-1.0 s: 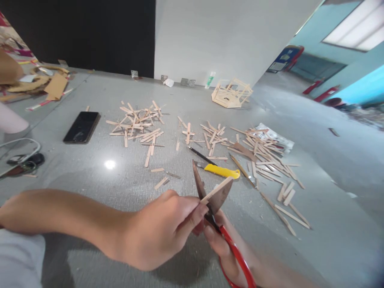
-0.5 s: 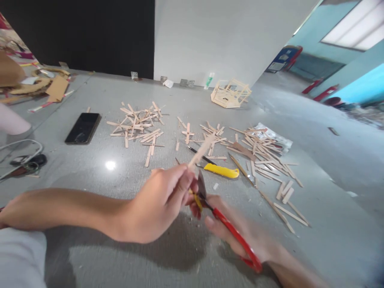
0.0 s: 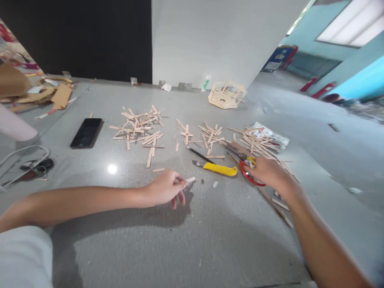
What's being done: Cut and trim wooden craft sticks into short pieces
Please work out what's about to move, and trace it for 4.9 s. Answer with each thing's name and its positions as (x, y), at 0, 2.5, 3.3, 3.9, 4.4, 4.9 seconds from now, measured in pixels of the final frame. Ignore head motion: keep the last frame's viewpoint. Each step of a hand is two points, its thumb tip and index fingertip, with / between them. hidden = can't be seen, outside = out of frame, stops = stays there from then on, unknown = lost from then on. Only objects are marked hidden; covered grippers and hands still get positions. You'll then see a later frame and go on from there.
yellow utility knife: (218, 169) (228, 185) (224, 187) (227, 189) (224, 186) (222, 190)
wooden craft stick: (188, 182) (192, 183) (193, 184) (192, 184) (192, 184) (193, 189)
left hand: (189, 184)/(187, 191) (189, 211)/(200, 190) (188, 212)/(198, 187) (184, 205)/(199, 188) (183, 204)/(194, 185) (187, 199)/(190, 175)

